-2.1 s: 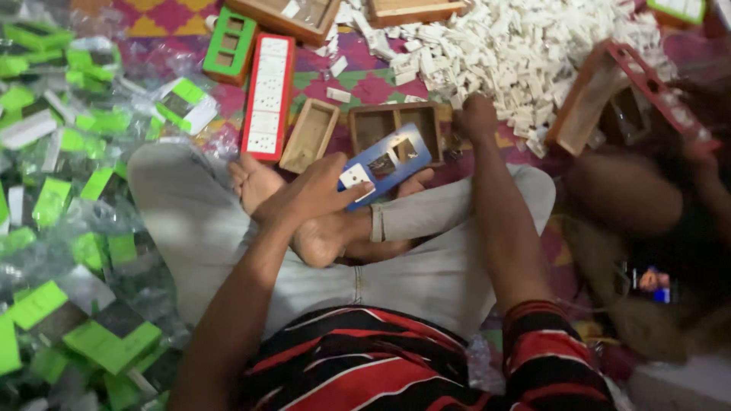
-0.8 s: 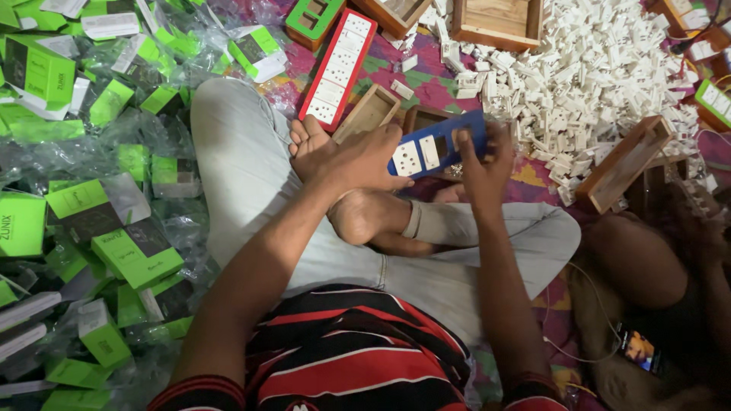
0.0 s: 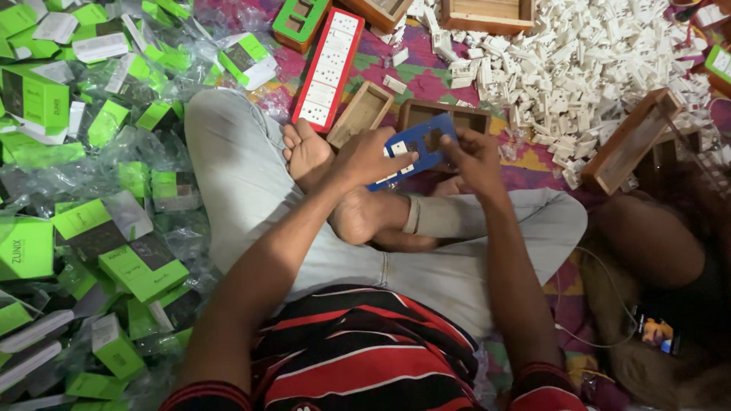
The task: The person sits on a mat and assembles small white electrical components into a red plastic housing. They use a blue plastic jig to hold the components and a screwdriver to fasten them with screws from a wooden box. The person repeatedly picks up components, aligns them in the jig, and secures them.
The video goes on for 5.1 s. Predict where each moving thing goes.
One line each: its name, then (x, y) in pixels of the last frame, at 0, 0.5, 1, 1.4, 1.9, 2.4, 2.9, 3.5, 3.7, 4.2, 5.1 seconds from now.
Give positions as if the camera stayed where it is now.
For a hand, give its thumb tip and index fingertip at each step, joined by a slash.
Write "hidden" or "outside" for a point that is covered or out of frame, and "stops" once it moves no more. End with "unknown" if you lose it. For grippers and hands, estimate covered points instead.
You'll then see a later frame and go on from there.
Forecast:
blue plastic faceplate with white socket: (412, 152) (414, 150) (407, 151) (408, 150) (409, 149) (415, 140) (412, 135) (414, 133) stops
right hand: (449, 136)/(444, 136) (460, 145)/(465, 141) (423, 151)/(432, 144) (422, 154)/(428, 144) (457, 133)/(455, 131) (446, 131)/(444, 121) (426, 150)/(423, 146) (414, 154)/(411, 145) (411, 153)/(408, 145) stops

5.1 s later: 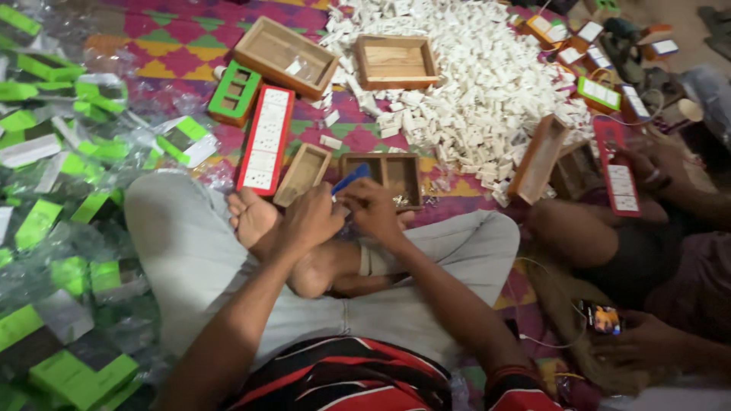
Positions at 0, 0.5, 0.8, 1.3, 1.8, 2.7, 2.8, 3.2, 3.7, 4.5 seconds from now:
blue plastic faceplate with white socket: (346, 183) (347, 193) (343, 202) (352, 207) (351, 205) (352, 203) (353, 202) (353, 202) (355, 201) (346, 205)
left hand: (341, 204)/(328, 196) (345, 197)/(332, 201) (344, 197)/(336, 200) (347, 200)/(338, 199) (348, 199)/(336, 190) (335, 202)/(341, 194) (335, 203)/(341, 194) (346, 199)/(336, 185) (335, 201)/(342, 190) (342, 195)/(333, 197)
right hand: (345, 200)/(341, 195) (345, 202)/(352, 199) (354, 204)/(358, 199) (399, 181)/(394, 184) (376, 180)/(370, 186) stops

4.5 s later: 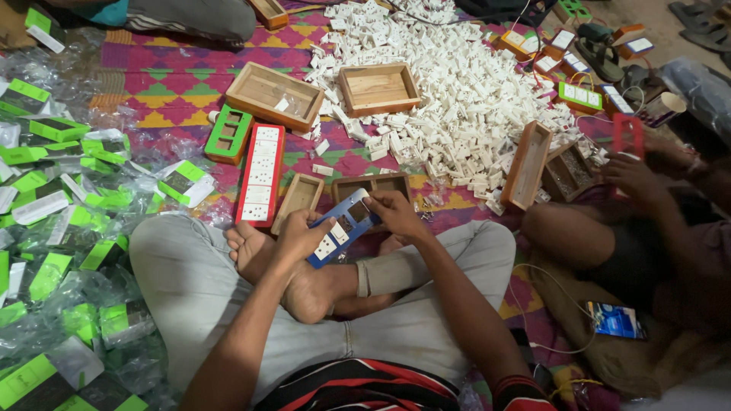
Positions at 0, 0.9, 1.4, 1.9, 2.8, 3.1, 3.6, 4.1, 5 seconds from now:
left hand: (334, 220)/(326, 222) (333, 220)/(321, 212) (329, 223)/(326, 213) (325, 220)/(321, 207) (318, 225)/(318, 207) (326, 220)/(321, 209) (318, 222)/(316, 205) (327, 218)/(315, 213) (323, 220)/(321, 221)

